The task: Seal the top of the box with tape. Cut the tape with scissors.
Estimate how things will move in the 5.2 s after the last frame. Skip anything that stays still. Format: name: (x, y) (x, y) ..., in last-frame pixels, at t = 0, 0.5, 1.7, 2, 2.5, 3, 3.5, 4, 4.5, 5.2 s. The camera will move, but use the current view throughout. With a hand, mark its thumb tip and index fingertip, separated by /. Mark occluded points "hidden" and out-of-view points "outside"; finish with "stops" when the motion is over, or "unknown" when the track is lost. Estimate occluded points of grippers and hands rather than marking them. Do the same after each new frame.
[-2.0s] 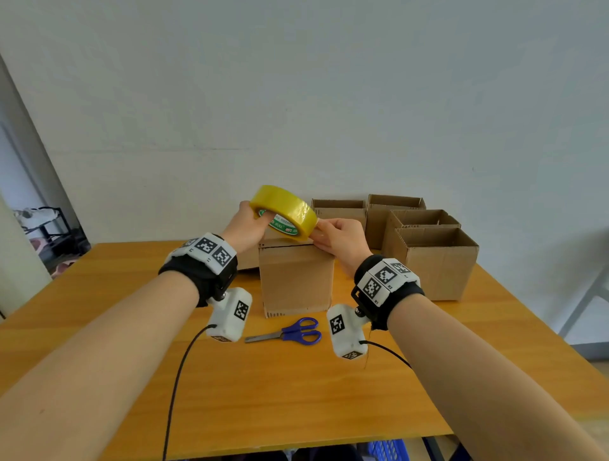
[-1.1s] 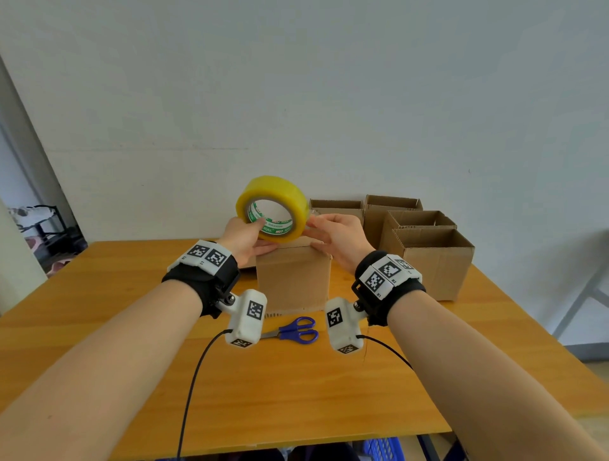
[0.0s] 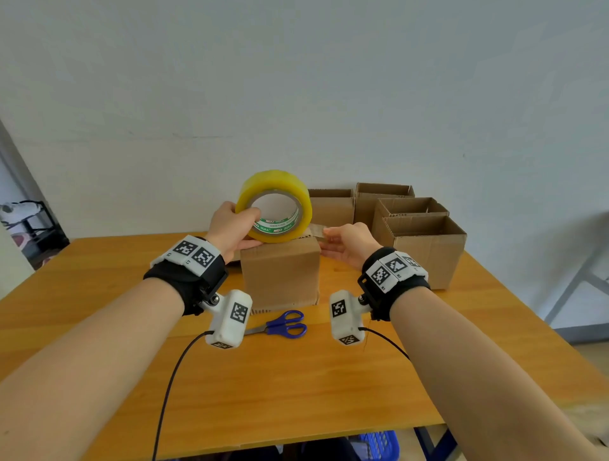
yellow tape roll: (274, 206) (275, 209) (247, 207) (215, 215) (195, 235) (202, 248) (204, 260) (202, 272) (198, 290) (199, 299)
small cardboard box: (281, 271) (281, 271) (277, 273) (273, 272) (267, 271) (261, 272) (250, 278) (246, 282) (241, 290) (188, 331)
left hand: (258, 215)/(252, 211) (260, 219)/(253, 213) (223, 200)/(218, 199) (191, 207)/(183, 199) (171, 227)/(165, 218) (179, 241)/(173, 232) (190, 252)/(185, 245) (218, 244)/(218, 239) (227, 268)/(216, 258) (228, 269)/(223, 259)
right hand: (323, 235)/(329, 230) (322, 245)/(314, 248) (284, 271)/(294, 222) (282, 270)/(293, 223) (281, 269)/(292, 223) (279, 269)/(293, 218) (231, 273)/(231, 227) (237, 268)/(234, 231) (244, 269)/(238, 231) (287, 309)/(284, 297)

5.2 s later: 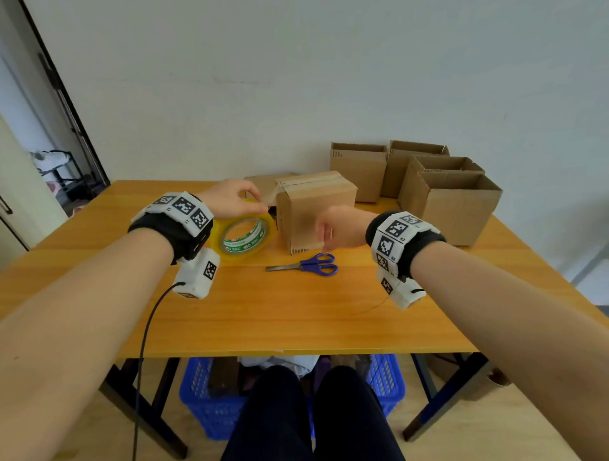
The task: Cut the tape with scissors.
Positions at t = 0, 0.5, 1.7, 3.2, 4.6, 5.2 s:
yellow tape roll: (242, 234) (239, 234) (235, 236) (210, 226) (240, 246) (240, 246)
blue-handled scissors: (306, 265) (306, 267) (284, 214) (291, 214) (292, 224) (297, 259)
small cardboard box: (315, 212) (315, 212) (315, 212) (315, 212) (315, 212) (278, 201)
left hand: (270, 208)/(263, 200) (264, 209)/(255, 199) (258, 213)/(250, 202) (227, 226)/(229, 211) (239, 215)/(275, 183) (244, 202)/(273, 187)
right hand: (322, 249)/(319, 239) (323, 267)/(324, 258) (280, 207)/(288, 237) (291, 219)/(297, 234) (286, 233)/(304, 245) (302, 272)/(314, 267)

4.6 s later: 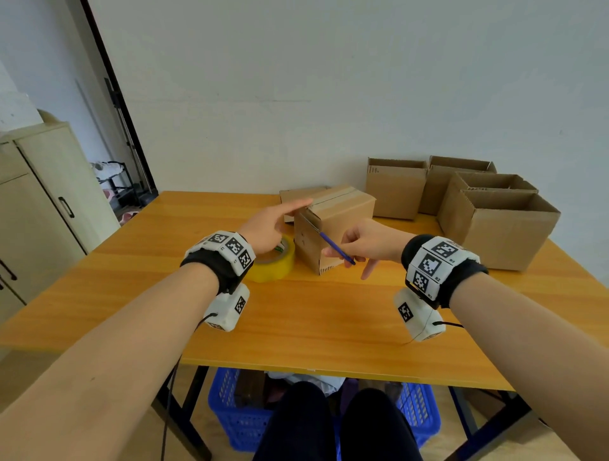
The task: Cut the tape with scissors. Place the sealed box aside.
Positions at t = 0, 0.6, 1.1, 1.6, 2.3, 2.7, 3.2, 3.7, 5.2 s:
blue-handled scissors: (328, 240) (331, 276) (336, 282) (333, 282) (333, 282) (333, 283) (330, 277) stops
small cardboard box: (333, 228) (332, 227) (339, 223) (347, 221) (344, 220) (344, 222) stops
left hand: (275, 229)/(312, 199) (281, 217)/(310, 202) (332, 231)/(316, 206) (328, 223)/(322, 197) (316, 216)/(322, 192) (317, 217)/(322, 195) (320, 216)/(321, 196) (322, 216)/(320, 196) (318, 190)/(321, 206)
right hand: (322, 249)/(339, 262) (336, 289)/(348, 284) (352, 287)/(351, 276) (350, 282)/(350, 277) (348, 285)/(349, 277) (350, 286)/(349, 279) (347, 276)/(348, 272) (334, 229)/(334, 231) (368, 184)/(374, 205)

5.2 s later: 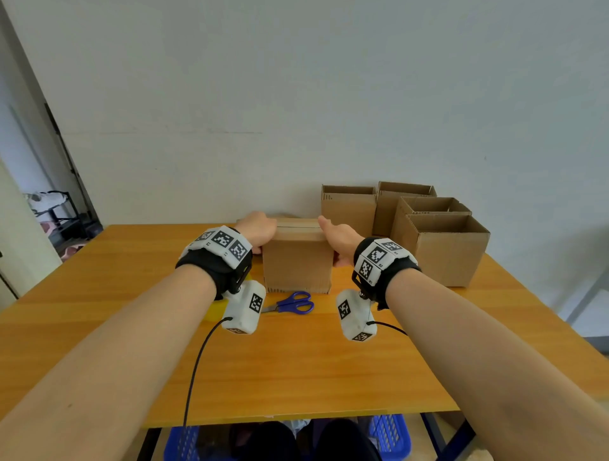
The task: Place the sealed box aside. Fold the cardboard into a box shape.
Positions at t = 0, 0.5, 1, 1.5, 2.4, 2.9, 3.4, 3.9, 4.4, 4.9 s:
small cardboard box: (298, 255) (319, 251) (337, 241) (345, 244) (362, 236) (367, 236) (373, 234) stops
foldable cardboard box: (266, 230) (266, 230) (266, 230) (266, 230) (266, 230) (266, 230) (266, 230) (272, 231) (267, 216) (267, 214)
left hand: (271, 222)/(275, 237) (291, 215)/(293, 230) (306, 221)/(309, 221) (314, 249)/(313, 235) (337, 228)/(337, 233) (279, 201)/(286, 209) (243, 231)/(241, 231) (251, 243)/(242, 243) (241, 236)/(242, 227) (228, 238)/(224, 224)
right hand: (319, 213)/(328, 232) (353, 220)/(353, 238) (375, 232)/(370, 238) (380, 255)/(383, 230) (377, 252)/(402, 228) (350, 217)/(359, 196) (288, 230)/(295, 234) (288, 246)/(291, 249) (287, 238)/(293, 240) (307, 223)/(327, 205)

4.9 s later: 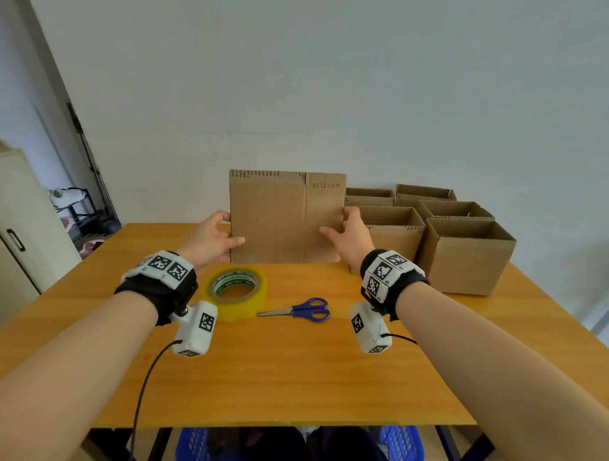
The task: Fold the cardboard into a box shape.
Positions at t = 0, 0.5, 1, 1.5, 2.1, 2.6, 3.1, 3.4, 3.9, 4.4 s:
foldable cardboard box: (287, 217) (334, 241) (329, 255) (319, 252) (310, 254) (308, 244) (307, 240) (303, 242) (296, 244) (294, 246)
left hand: (244, 239)/(241, 225) (288, 255)/(283, 243) (290, 266)/(280, 247) (304, 256)/(283, 236) (270, 246)/(275, 247) (269, 212)/(280, 223) (273, 230)/(279, 222) (285, 246)/(272, 219) (273, 254)/(257, 224) (271, 226)/(271, 224)
right hand: (324, 226)/(344, 207) (375, 247)/(385, 230) (367, 262)/(379, 245) (353, 263)/(356, 242) (346, 243)/(332, 247) (347, 221)/(336, 231) (342, 224)/(338, 228) (335, 232)/(337, 222) (329, 240)/(330, 226) (328, 242)/(327, 221)

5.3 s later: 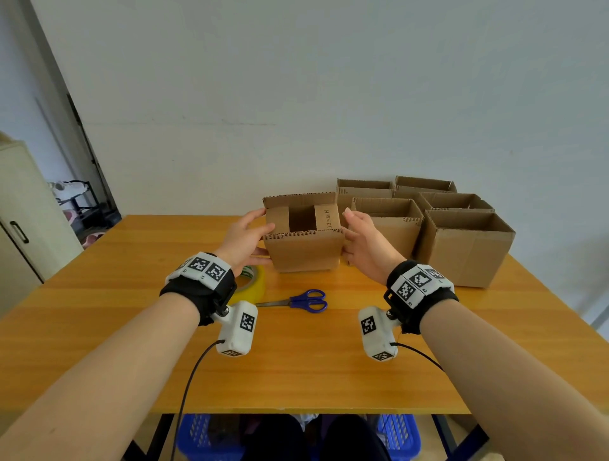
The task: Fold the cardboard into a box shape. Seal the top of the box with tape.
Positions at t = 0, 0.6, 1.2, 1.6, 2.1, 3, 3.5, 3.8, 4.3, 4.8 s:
yellow tape roll: (242, 285) (242, 285) (242, 285) (242, 285) (242, 285) (219, 272) (258, 189) (291, 195) (301, 203) (300, 204)
foldable cardboard box: (304, 233) (303, 235) (310, 242) (308, 249) stops
left hand: (275, 225)/(269, 208) (272, 231)/(268, 203) (300, 249)/(298, 213) (297, 241)/(297, 215) (291, 236)/(286, 207) (245, 265)/(241, 245) (273, 203)/(276, 186) (294, 212)/(299, 195) (300, 220)/(303, 199) (299, 222)/(301, 202)
right hand: (341, 213)/(338, 216) (331, 235)/(339, 221) (333, 226)/(340, 206) (331, 223)/(339, 205) (305, 237)/(298, 213) (307, 237)/(299, 217) (300, 226)/(297, 227) (305, 211)/(305, 189) (311, 201)/(306, 194) (311, 206)/(312, 207)

